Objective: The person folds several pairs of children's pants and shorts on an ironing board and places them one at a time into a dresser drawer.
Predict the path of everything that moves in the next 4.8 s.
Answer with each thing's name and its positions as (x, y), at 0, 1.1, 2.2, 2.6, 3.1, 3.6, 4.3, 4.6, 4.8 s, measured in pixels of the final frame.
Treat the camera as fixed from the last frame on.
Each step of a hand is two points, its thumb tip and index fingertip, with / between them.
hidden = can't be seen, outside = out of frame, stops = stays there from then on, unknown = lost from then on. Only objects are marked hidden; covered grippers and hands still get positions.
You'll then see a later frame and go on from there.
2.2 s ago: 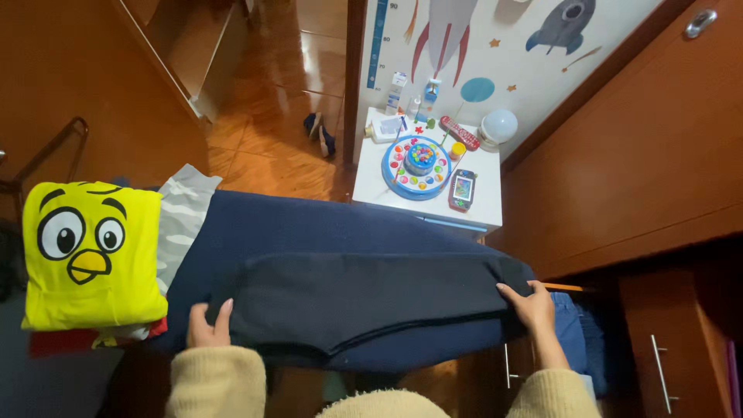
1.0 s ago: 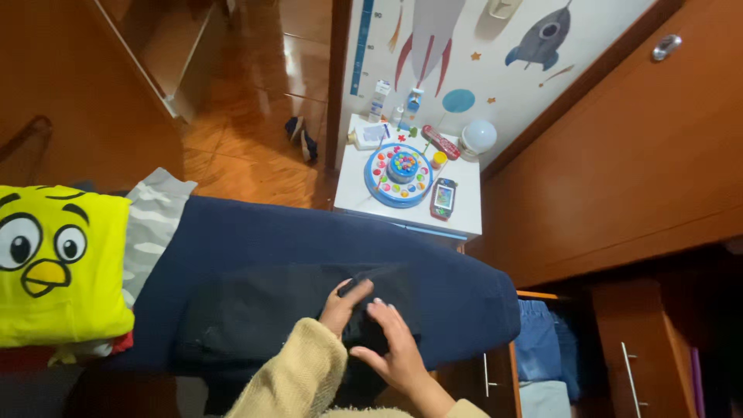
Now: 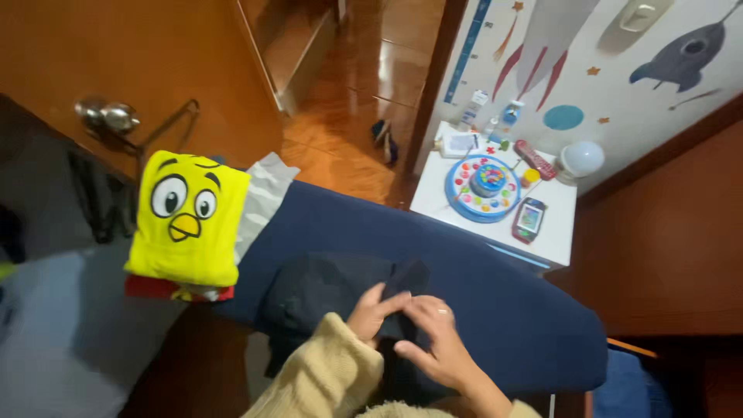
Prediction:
black children's pants: (342, 300) (334, 285) (387, 282) (386, 284) (416, 320) (539, 352) outside outside outside
left hand: (402, 291)/(405, 291) (344, 299)/(320, 273) (357, 306)/(351, 311) (356, 289)/(336, 288) (413, 297)/(390, 296) (525, 351)/(517, 341) (652, 404)/(614, 373) (672, 393)/(653, 377) (674, 384)/(669, 367)
right hand: (401, 345)/(400, 304) (361, 314)/(354, 292) (418, 309)/(429, 295) (416, 301)/(426, 289) (432, 319)/(431, 306) (539, 400)/(527, 379) outside outside outside

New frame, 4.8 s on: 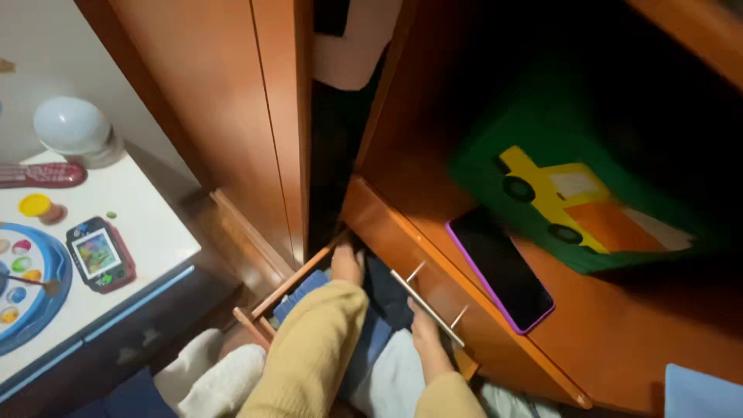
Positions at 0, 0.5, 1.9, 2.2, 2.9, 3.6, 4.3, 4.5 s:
left hand: (366, 250)/(354, 239) (402, 326)/(372, 289) outside outside outside outside outside unknown
right hand: (412, 297)/(421, 289) (408, 340)/(425, 317) outside outside unknown

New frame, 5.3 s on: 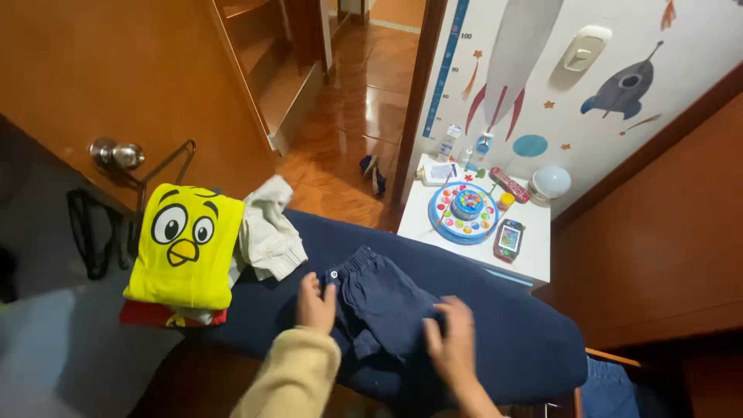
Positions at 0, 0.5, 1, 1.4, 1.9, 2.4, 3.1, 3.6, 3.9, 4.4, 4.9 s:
navy blue buttoned shorts: (381, 304) (389, 319) (420, 293) (404, 298) stops
left hand: (330, 285)/(313, 273) (364, 288)/(359, 282) (362, 311)/(362, 307) (345, 311)/(336, 311) (353, 319)/(341, 302) (361, 311)/(348, 284) (342, 317)/(337, 324) (345, 326)/(330, 340) (345, 336)/(338, 346) (397, 334)/(390, 304) (399, 340)/(386, 301)
right hand: (427, 321)/(435, 307) (422, 311)/(421, 300) (473, 242)/(484, 225) (442, 334)/(462, 332) (444, 328)/(448, 309) (428, 337)/(447, 311) (447, 366)/(459, 385) (449, 383)/(464, 396) (459, 381)/(466, 393) (469, 309)/(466, 328) (400, 341)/(411, 314)

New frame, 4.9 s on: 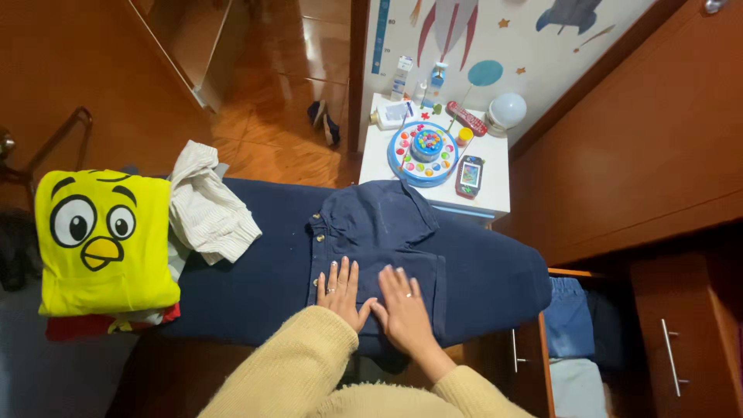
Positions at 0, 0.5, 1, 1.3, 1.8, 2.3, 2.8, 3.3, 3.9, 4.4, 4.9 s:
navy blue buttoned shorts: (376, 255) (376, 255) (376, 255) (376, 255) (376, 255) (376, 255) (376, 255) (376, 255) (370, 283) stops
left hand: (374, 299)/(355, 264) (375, 300)/(353, 264) (375, 300)/(354, 264) (376, 301)/(353, 265) (375, 301)/(353, 265) (374, 301)/(353, 266) (374, 301)/(351, 266) (368, 318)/(340, 278) (314, 354)/(314, 338) (316, 253)/(307, 260) (374, 275)/(370, 253)
right hand: (375, 301)/(383, 273) (415, 287)/(430, 273) (424, 277)/(431, 270) (454, 274)/(464, 254) (435, 283)/(438, 275) (428, 281)/(430, 280) (457, 278)/(475, 257) (415, 335)/(429, 296) (449, 358)/(430, 342) (417, 251)/(431, 239) (387, 259)/(389, 257)

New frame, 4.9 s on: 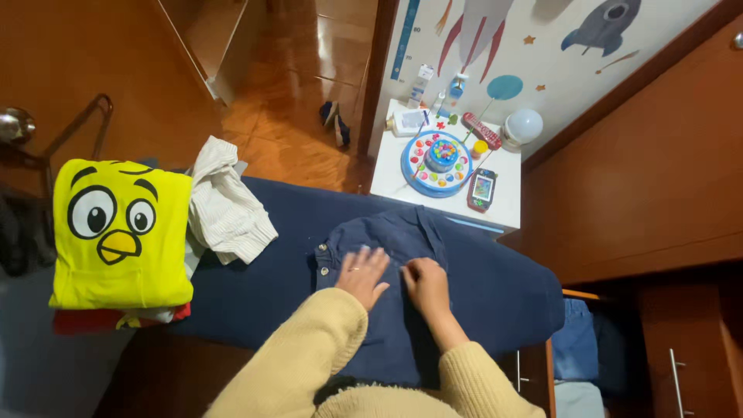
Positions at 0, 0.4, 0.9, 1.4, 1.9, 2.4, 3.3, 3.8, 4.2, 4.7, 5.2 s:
left hand: (387, 284)/(385, 261) (387, 294)/(370, 245) stops
right hand: (402, 269)/(404, 267) (400, 264)/(413, 265) (404, 253)/(417, 261) (404, 245)/(397, 230) (390, 241)/(405, 241) (388, 235)/(406, 239) (389, 249)/(403, 240) (399, 264)/(403, 246) (401, 248)/(408, 243) (397, 258)/(387, 243) (392, 261)/(389, 247)

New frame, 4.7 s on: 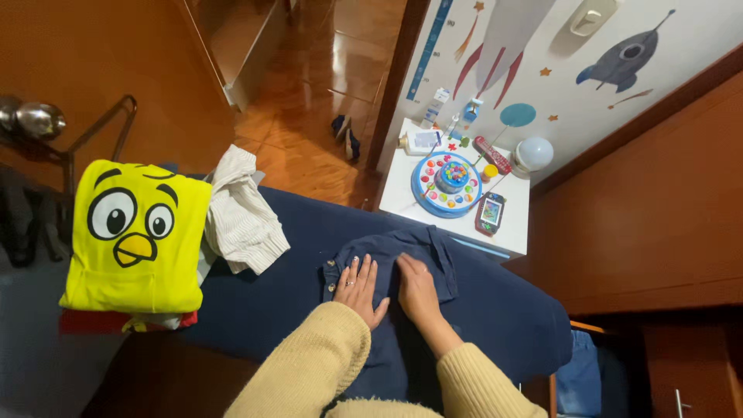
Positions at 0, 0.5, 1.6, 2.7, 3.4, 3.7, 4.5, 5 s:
navy blue buttoned shorts: (392, 307) (392, 307) (392, 307) (392, 309) (393, 331) (382, 346) (411, 320) (404, 320)
left hand: (388, 301)/(375, 263) (389, 300)/(374, 262) (389, 301)/(374, 263) (349, 260)/(336, 262) (323, 340)/(341, 329) (314, 358)/(310, 336) (376, 323)/(359, 295) (402, 349)/(379, 295)
right hand: (406, 277)/(396, 261) (401, 280)/(399, 266) (417, 294)/(413, 285) (433, 233)/(435, 234) (466, 364)/(465, 365) (459, 387)/(452, 376) (461, 345)/(477, 334) (439, 341)/(445, 320)

